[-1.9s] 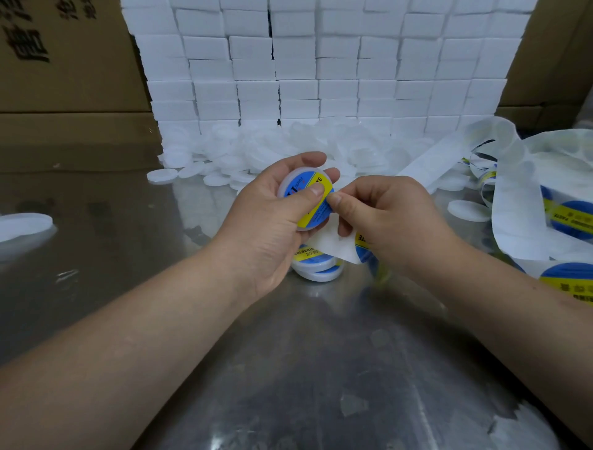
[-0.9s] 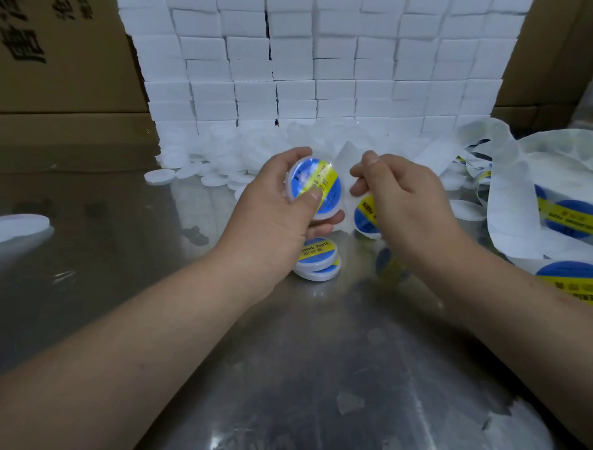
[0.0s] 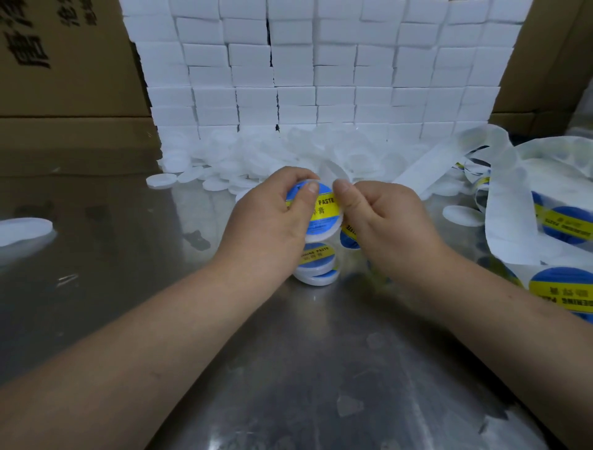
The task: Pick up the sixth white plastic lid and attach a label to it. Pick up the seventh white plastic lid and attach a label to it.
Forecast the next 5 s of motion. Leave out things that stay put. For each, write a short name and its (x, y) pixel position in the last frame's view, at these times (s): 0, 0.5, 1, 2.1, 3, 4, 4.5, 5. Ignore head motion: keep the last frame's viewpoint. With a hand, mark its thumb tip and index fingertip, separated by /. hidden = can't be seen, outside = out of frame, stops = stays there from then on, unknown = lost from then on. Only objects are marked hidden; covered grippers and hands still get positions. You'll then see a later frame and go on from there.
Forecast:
white plastic lid with label: (314, 211) (302, 253) (290, 263) stops
white plastic lid: hidden hidden hidden hidden hidden hidden (268, 203) (229, 189)
backing strip of round labels: (349, 232) (364, 186) (332, 189) (446, 145) (385, 159) (339, 170) (293, 151) (288, 145)
round blue and yellow label: hidden hidden hidden hidden hidden hidden (272, 130) (236, 132)
left hand: (312, 178)/(325, 188) (304, 216)/(304, 203) (318, 194)/(318, 205) (260, 191)/(275, 185) (306, 176)/(305, 179) (311, 167)/(309, 155) (279, 156)/(279, 152) (229, 147)/(233, 152)
right hand: (334, 172)/(340, 221) (369, 181)/(366, 132) (330, 190)/(358, 139) (448, 144)/(447, 169) (387, 173)/(385, 181) (359, 186)/(339, 173) (327, 204)/(333, 187) (390, 211)/(372, 212)

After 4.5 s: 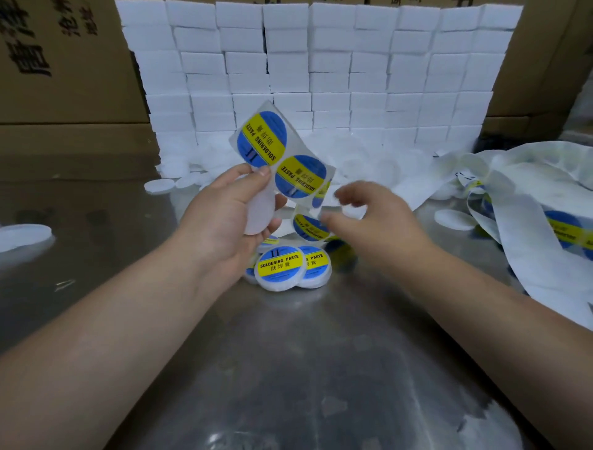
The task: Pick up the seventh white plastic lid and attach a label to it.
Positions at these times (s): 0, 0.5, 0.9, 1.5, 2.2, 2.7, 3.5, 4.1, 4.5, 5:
white plastic lid: (259, 210) (222, 196) (192, 195) (247, 203) (257, 193) (257, 187) hidden hidden (254, 267) (247, 267)
backing strip of round labels: (283, 160) (280, 153) (270, 156) (305, 169) (318, 137) (355, 173) (339, 179) (343, 183) (348, 181) (350, 173)
round blue and yellow label: (262, 139) (229, 141) (218, 147) (286, 163) (315, 129) hidden hidden hidden hidden hidden
left hand: (270, 164)/(269, 161) (222, 155)/(225, 160) (186, 157)/(189, 160) (245, 154)/(253, 174) (285, 169)/(297, 176) (286, 167)/(299, 163) (268, 204)/(273, 193) (264, 209)/(265, 192) (302, 207)/(290, 217) (289, 208)/(279, 223)
right hand: (317, 209)/(325, 193) (381, 216)/(363, 216) (389, 209)/(380, 207) (326, 179)/(331, 209) (325, 158)/(315, 163) (377, 144)/(374, 143) (398, 149)/(384, 159) (357, 170)/(349, 161) (371, 153)/(375, 139) (381, 144)/(377, 132)

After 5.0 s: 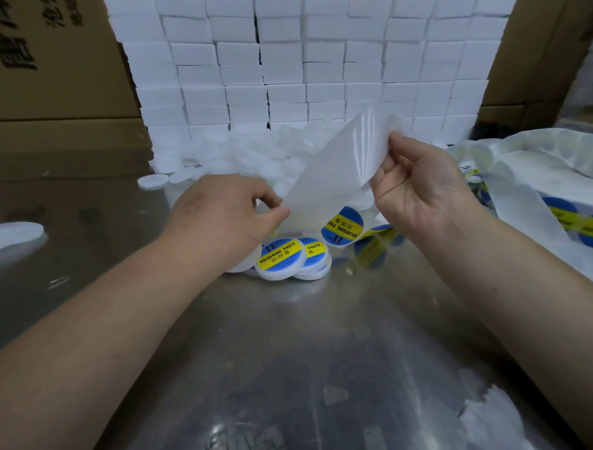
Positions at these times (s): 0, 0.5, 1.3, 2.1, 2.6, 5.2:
white plastic lid: (245, 260) (245, 242) (257, 262) (266, 263) (265, 250) (226, 199)
backing strip of round labels: (347, 162) (336, 159) (314, 205) (318, 218) (304, 211) (297, 198)
round blue and yellow label: hidden hidden (283, 179) (307, 182) (288, 178) hidden
left hand: (286, 200)/(276, 214) (292, 172)/(292, 181) (288, 178)/(289, 150) (299, 183)/(300, 173) (278, 168)/(280, 166) (237, 123)/(234, 147)
right hand: (378, 133)/(374, 120) (378, 135)/(373, 124) (331, 216)/(302, 198) (321, 196)/(297, 192) (326, 172)/(293, 208) (343, 206)/(342, 232)

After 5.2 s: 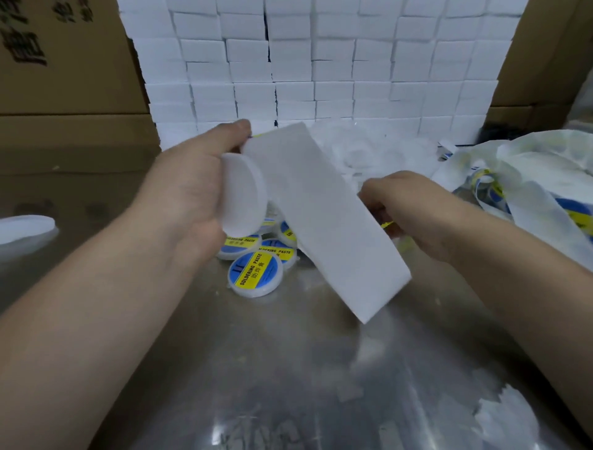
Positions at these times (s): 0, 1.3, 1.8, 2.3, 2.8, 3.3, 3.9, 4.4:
white plastic lid: (241, 195) (278, 267) (278, 273) (281, 280) (249, 234) (259, 248) (266, 253) (255, 230)
backing strip of round labels: (310, 195) (335, 213) (327, 219) (330, 241) (335, 218) (343, 230) (351, 240) (349, 248)
round blue and yellow label: hidden (320, 179) (313, 190) (315, 202) (277, 160) (297, 170) (320, 188) (303, 199)
left hand: (253, 119)/(250, 142) (305, 177)/(307, 202) (303, 193)/(316, 188) (323, 208)/(322, 190) (261, 144)/(253, 181) (279, 152)/(262, 199) (307, 179)/(274, 211) (231, 141)/(260, 184)
right hand: (354, 204)/(355, 230) (333, 216)/(320, 206) (329, 213)/(314, 203) (323, 212)/(306, 220) (339, 202)/(345, 218) (361, 203)/(325, 198) (331, 175)/(328, 207) (315, 196)/(317, 210)

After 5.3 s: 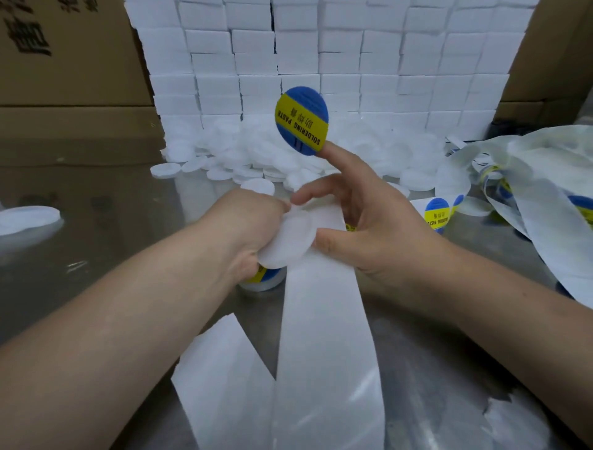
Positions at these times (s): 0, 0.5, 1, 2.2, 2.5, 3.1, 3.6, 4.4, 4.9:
white plastic lid: (286, 238) (297, 209) (271, 151) (309, 179) (309, 178) (309, 177) (312, 175) (332, 193) (283, 222)
backing strip of round labels: (324, 269) (329, 252) (334, 219) (347, 246) (348, 246) (348, 246) (346, 242) (346, 251) (336, 225)
round blue and yellow label: (302, 121) (321, 116) (333, 142) (310, 179) (310, 178) (311, 178) (316, 177) (332, 194) (284, 222)
left hand: (285, 204)/(288, 204) (269, 158)/(301, 184) (259, 150)/(264, 145) (302, 163)/(303, 136) (304, 165)/(305, 136) (304, 166)/(303, 131) (307, 168)/(316, 123) (322, 179)/(334, 150) (269, 174)/(295, 187)
right hand: (296, 231)/(295, 134) (312, 211)/(320, 130) (343, 170)/(339, 157) (324, 186)/(319, 192) (323, 190)/(318, 193) (325, 189)/(320, 196) (326, 187)/(322, 197) (339, 167)/(358, 205) (347, 176)/(336, 180)

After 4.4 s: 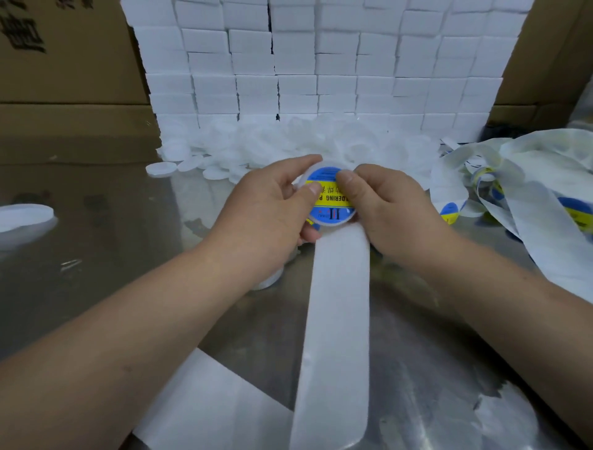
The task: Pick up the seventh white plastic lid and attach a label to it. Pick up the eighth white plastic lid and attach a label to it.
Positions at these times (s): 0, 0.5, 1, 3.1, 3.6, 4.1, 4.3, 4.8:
white plastic lid: (328, 193) (279, 222) hidden (200, 255) stops
white plastic lid: hidden hidden hidden (254, 188) (254, 188) (266, 185) (266, 187) (277, 186)
backing strip of round labels: (341, 251) (332, 224) (325, 207) (420, 179) (361, 189) (347, 201) stops
round blue and yellow label: (328, 194) (280, 222) hidden (200, 253) stops
left hand: (318, 179)/(329, 150) (265, 174)/(291, 186) (303, 155)/(324, 192) unknown
right hand: (335, 167)/(354, 205) (342, 176)/(332, 180) (344, 199)/(324, 188) (434, 157)/(429, 145) (376, 193)/(357, 152) (354, 200)/(343, 174) (352, 196)/(344, 179) (353, 196)/(346, 186)

